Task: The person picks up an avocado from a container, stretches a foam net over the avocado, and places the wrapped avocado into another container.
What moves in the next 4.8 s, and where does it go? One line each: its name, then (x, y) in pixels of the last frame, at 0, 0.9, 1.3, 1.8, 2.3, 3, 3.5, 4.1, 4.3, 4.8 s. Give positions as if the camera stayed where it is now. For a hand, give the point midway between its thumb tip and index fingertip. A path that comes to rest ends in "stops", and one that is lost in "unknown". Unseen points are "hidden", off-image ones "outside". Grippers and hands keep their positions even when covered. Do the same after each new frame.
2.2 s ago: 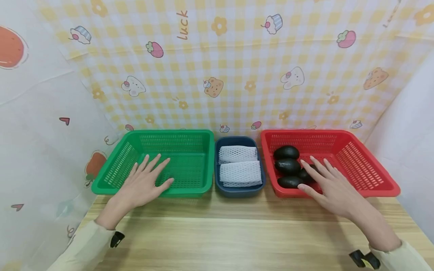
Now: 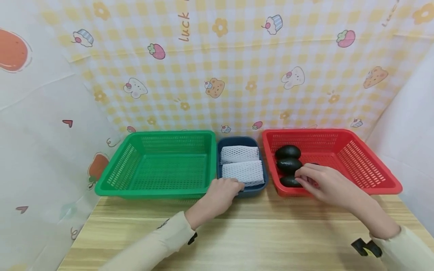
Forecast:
right hand: (295, 185) (299, 174) (295, 179) (294, 182) (294, 185) (291, 187) (292, 189) (292, 187) (292, 184) (292, 178)

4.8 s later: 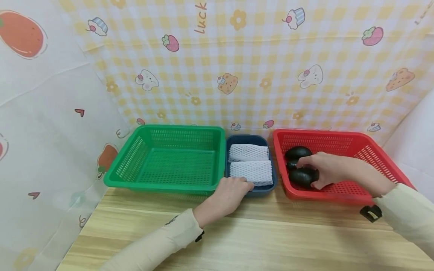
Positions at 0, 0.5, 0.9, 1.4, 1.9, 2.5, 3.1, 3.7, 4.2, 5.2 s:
dark avocado: (304, 177) (305, 170) (304, 168) (303, 168) (296, 173) (283, 188) (271, 210) (265, 223) stops
right hand: (303, 181) (305, 175) (304, 173) (301, 172) (295, 178) (283, 193) (272, 213) (266, 226) (265, 229) (264, 230)

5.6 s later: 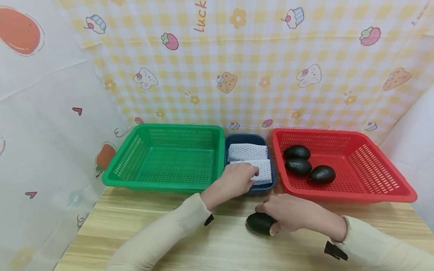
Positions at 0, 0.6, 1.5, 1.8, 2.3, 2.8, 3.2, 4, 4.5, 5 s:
left hand: (254, 180) (258, 174) (252, 175) (252, 176) (257, 172) (256, 162) (251, 166) (248, 169) stops
right hand: (263, 228) (264, 229) (264, 230) (263, 229) (263, 229) (263, 229) (263, 229) (262, 223) (271, 204) (271, 184)

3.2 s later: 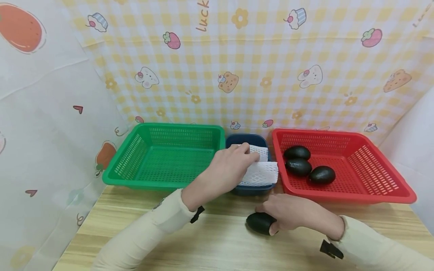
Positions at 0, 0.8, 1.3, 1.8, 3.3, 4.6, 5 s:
white foam net sleeve: (252, 172) (249, 175) (249, 173) (248, 172) (253, 166) (243, 169) (243, 163)
left hand: (251, 166) (248, 169) (247, 167) (247, 166) (225, 156) (217, 154) (214, 152)
right hand: (263, 229) (262, 223) (272, 204) (272, 184) (278, 179) (266, 192) (265, 196)

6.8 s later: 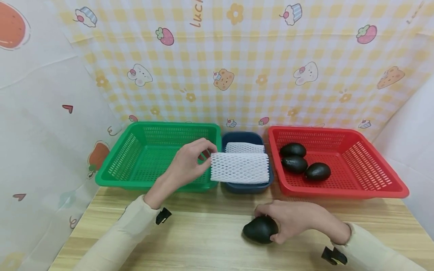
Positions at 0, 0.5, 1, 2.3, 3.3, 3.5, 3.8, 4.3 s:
dark avocado: (261, 230) (263, 226) (274, 202) (281, 166) (269, 167) (268, 167) (268, 167) (264, 168)
left hand: (211, 157) (210, 157) (209, 156) (216, 155) (219, 157) (219, 157) (214, 156) (251, 170)
right hand: (261, 231) (265, 227) (275, 206) (286, 169) (272, 169) (270, 170) stops

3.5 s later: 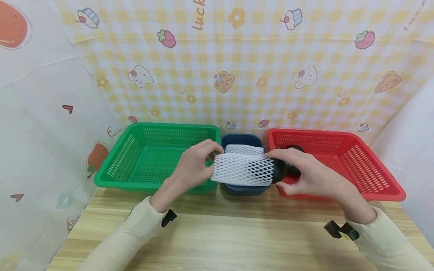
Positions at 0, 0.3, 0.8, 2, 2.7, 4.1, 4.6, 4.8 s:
dark avocado: (268, 169) (268, 169) (264, 170) (259, 169) (255, 170) (247, 170) (245, 170) (242, 169)
left hand: (219, 159) (214, 158) (251, 172) (250, 171) (253, 171) (254, 173) (253, 173) (250, 172)
right hand: (270, 173) (269, 173) (268, 171) (267, 172) (264, 172) (260, 171) stops

